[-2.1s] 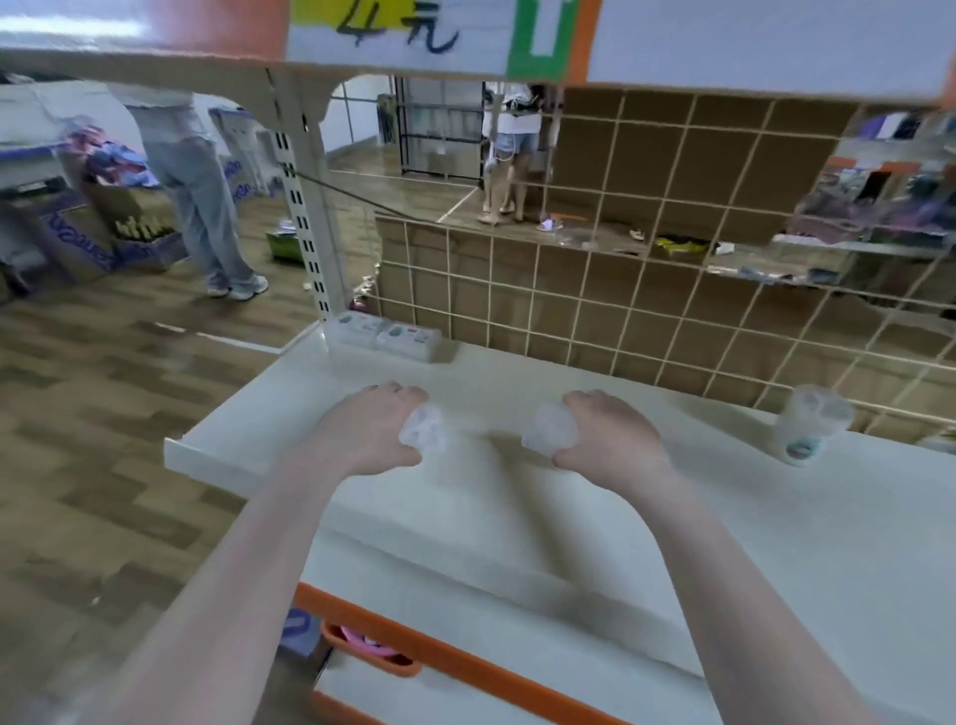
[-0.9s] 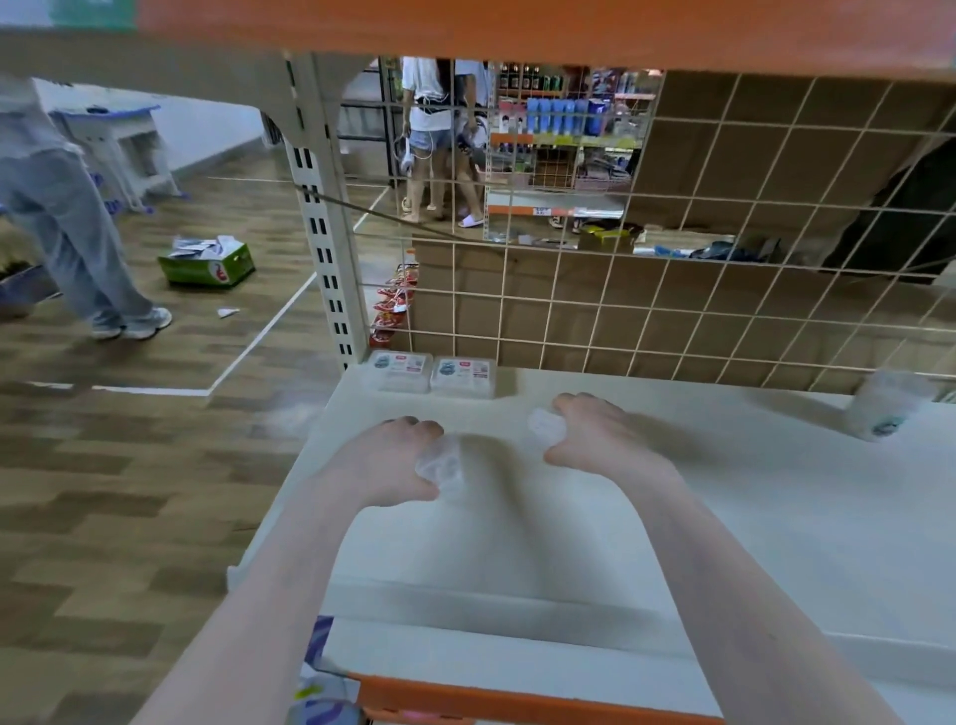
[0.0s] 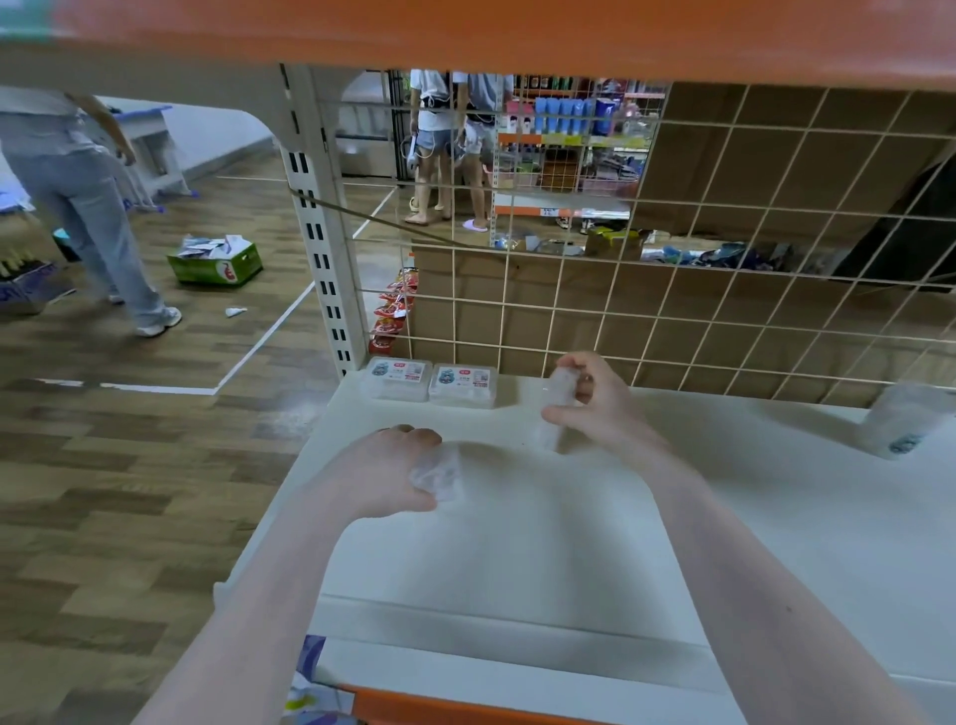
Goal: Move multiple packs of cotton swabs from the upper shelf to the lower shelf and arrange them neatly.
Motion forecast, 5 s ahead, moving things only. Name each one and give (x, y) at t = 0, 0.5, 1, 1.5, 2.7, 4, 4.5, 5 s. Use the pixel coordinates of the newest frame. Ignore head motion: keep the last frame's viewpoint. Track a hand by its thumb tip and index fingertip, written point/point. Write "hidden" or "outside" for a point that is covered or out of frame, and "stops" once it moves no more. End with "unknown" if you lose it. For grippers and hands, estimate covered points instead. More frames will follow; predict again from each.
clear plastic swab box: (559, 407) (584, 425) (562, 419) (553, 401) (526, 389) stops
clear plastic swab box: (438, 471) (444, 468) (429, 463) (428, 460) (411, 454) (657, 492) (664, 480) (640, 472)
left hand: (437, 488)/(435, 444) (444, 481)/(439, 443) (429, 480)/(424, 437) (427, 474)/(422, 432) (415, 477)/(415, 423) (648, 510)/(647, 448) (657, 450)/(644, 461) (633, 437)/(617, 417)
right hand: (540, 411)/(554, 361) (588, 457)/(603, 402) (570, 457)/(562, 390) (536, 434)/(548, 385) (520, 403)/(536, 377) (733, 457)/(738, 449) (733, 453)/(735, 440) (735, 453)/(734, 439)

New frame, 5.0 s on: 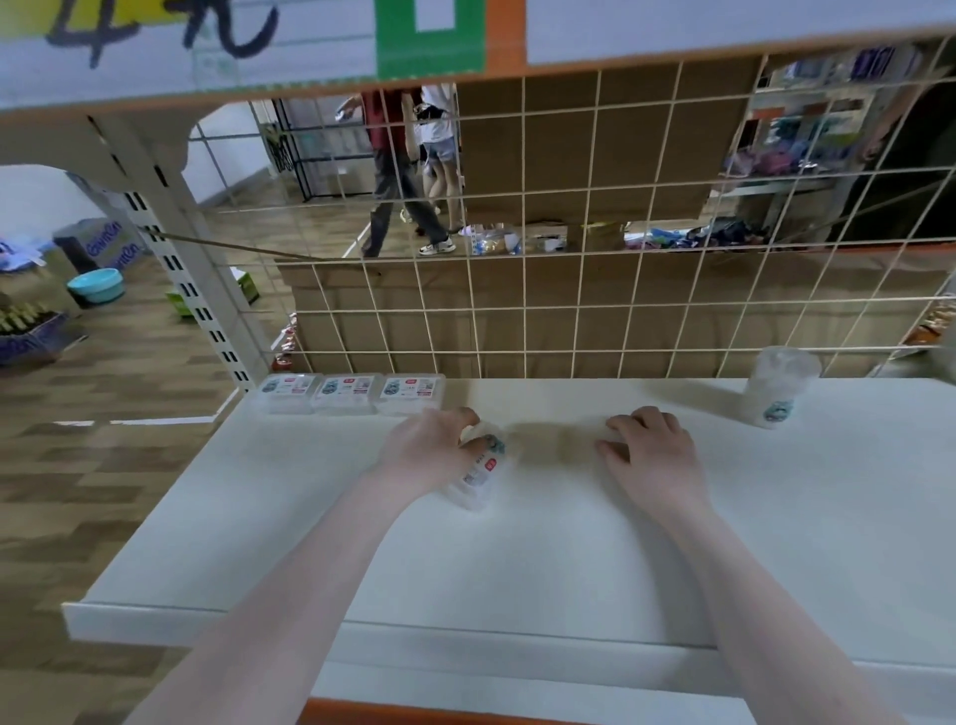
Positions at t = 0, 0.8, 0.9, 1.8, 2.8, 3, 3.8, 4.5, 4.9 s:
clear plastic swab box: (480, 465) (480, 472) (483, 464) (496, 405) (485, 387) (486, 388) (474, 398) (474, 398) hidden
left hand: (485, 430)/(482, 411) (498, 465)/(499, 426) (499, 475)/(486, 424) (505, 416)/(501, 387) (480, 402)/(480, 375) (479, 404)/(479, 376) (438, 521)/(436, 471) outside outside
right hand: (604, 437)/(611, 423) (604, 437)/(610, 421) (603, 436)/(610, 421) (602, 436)/(608, 420) (608, 439)/(611, 424) (608, 437)/(608, 421) (648, 605)/(670, 569) outside outside

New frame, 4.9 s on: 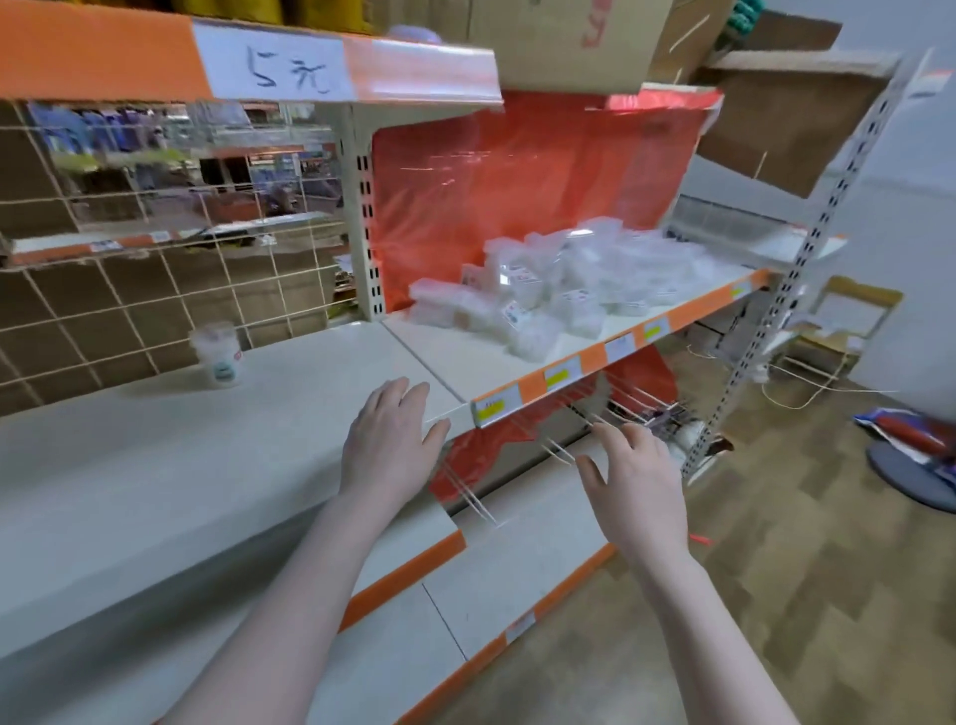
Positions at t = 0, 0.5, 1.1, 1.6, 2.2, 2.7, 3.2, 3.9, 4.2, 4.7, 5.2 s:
clear plastic swab box: hidden (510, 320) (510, 320) (510, 320) (509, 319) (508, 322) (501, 331) (498, 332) (499, 333) (496, 343) (491, 349)
left hand: (443, 411)/(422, 373) (479, 351)/(459, 327) (516, 308)/(495, 288) (536, 307)/(508, 289) (528, 312)/(506, 295) (521, 319)/(505, 291) (523, 331)/(492, 307) (523, 327)/(499, 321) (527, 326)/(499, 313) (519, 340)/(493, 320) (526, 344)/(490, 328)
right hand: (586, 465)/(601, 443) (582, 393)/(591, 375) (589, 323)/(594, 302) (588, 309)/(582, 296) (581, 319)/(582, 302) (581, 318)/(582, 301) (577, 318)/(580, 300) (577, 324)/(581, 309) (574, 321)/(579, 305) (581, 310)/(573, 290) (582, 311)/(573, 291)

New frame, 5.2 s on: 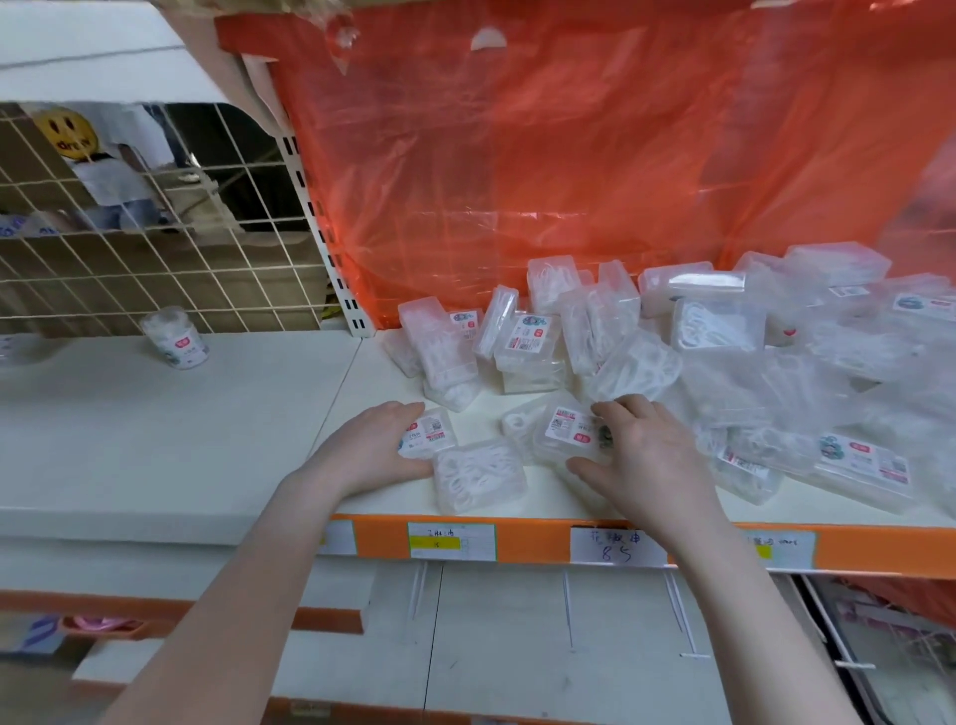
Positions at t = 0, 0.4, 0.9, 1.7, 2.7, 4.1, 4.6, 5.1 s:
clear plastic swab box: (574, 431) (558, 440) (340, 454) outside outside outside outside outside
clear plastic swab box: (426, 435) (390, 430) (208, 473) outside outside outside stops
left hand: (442, 459)/(427, 408) (397, 451)/(392, 399) (217, 495)/(214, 425) outside outside outside stops
right hand: (566, 448)/(589, 398) (555, 457)/(577, 410) (353, 474)/(382, 410) outside outside/(1, 374) (6, 386)/(33, 346) (27, 372)/(52, 338) (49, 354)/(68, 341)

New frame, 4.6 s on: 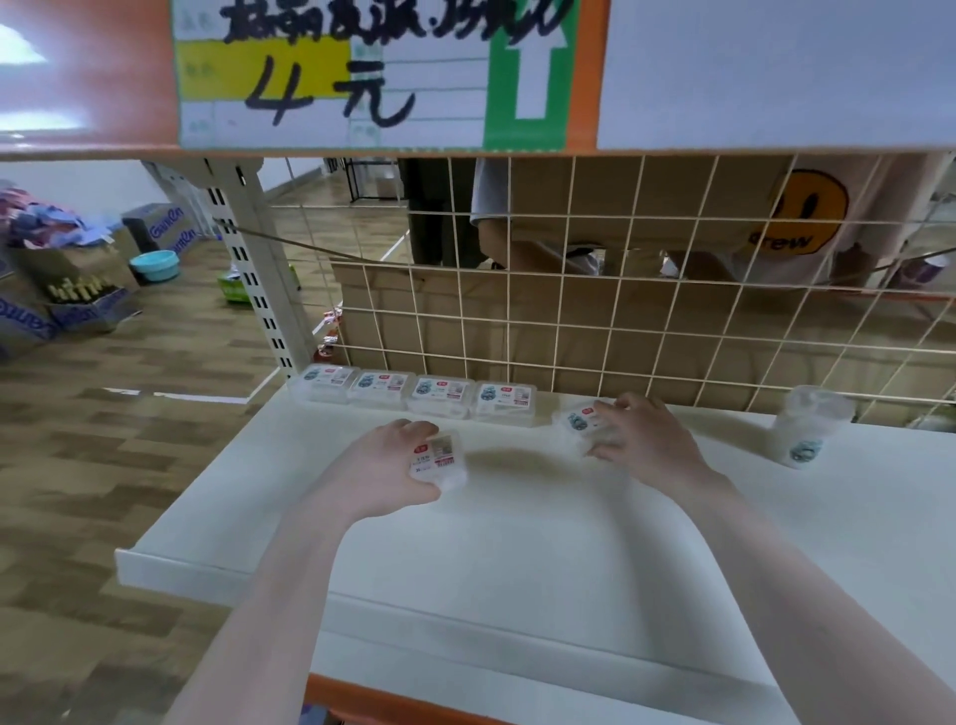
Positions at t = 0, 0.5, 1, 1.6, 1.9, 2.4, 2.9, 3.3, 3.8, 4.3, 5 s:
clear plastic swab box: (584, 423) (574, 405) stops
clear plastic swab box: (436, 459) (430, 455) (431, 457) (458, 463) (525, 462) (648, 435) (673, 403) (659, 411) (642, 413) stops
left hand: (436, 479)/(439, 420) (429, 476)/(431, 418) (430, 476)/(434, 418) (459, 483)/(464, 425) (521, 481)/(531, 419) (648, 461)/(652, 400) (673, 429)/(670, 381) (663, 431)/(657, 384) (631, 438)/(646, 386) (626, 441)/(647, 393) (590, 461)/(577, 423)
right hand: (586, 442)/(591, 399) (585, 419)/(587, 401) (580, 418)/(577, 397) (608, 433)/(613, 407) (677, 467)/(680, 455) (742, 504)/(744, 483) (753, 510)/(749, 493) (754, 508)/(749, 490) (754, 511)/(748, 493) (756, 511)/(749, 499) (769, 512)/(766, 496)

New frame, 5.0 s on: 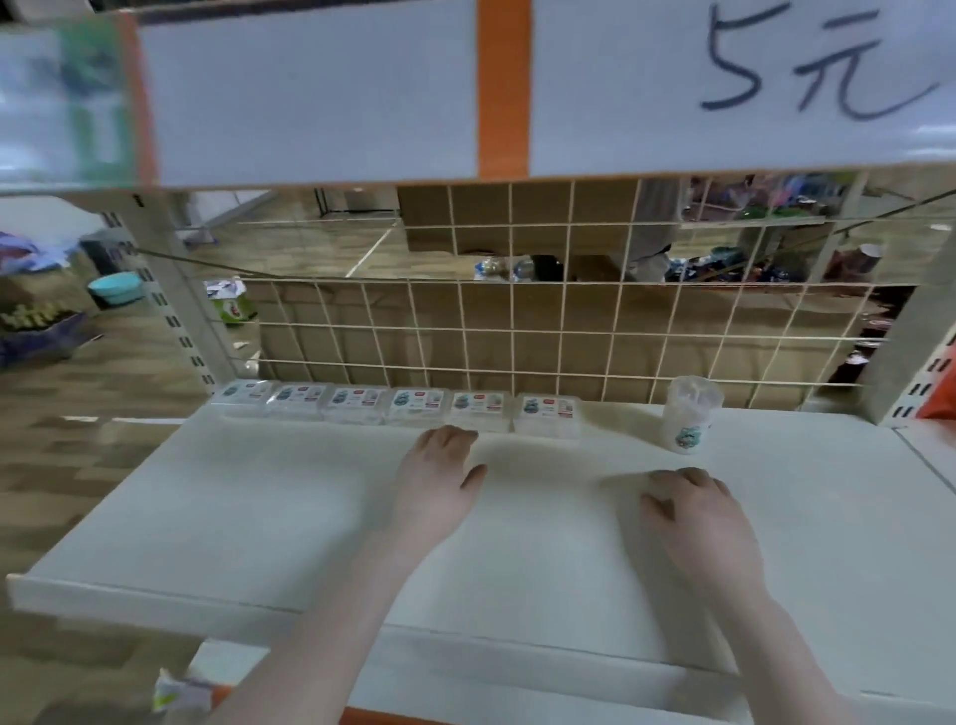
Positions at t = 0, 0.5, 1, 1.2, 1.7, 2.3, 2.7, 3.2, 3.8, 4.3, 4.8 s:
left hand: (484, 459)/(476, 423) (454, 521)/(449, 475) (732, 600)/(709, 526) outside outside outside outside outside outside outside outside
right hand: (650, 497)/(652, 482) (739, 643)/(771, 620) outside outside outside outside outside outside outside outside outside

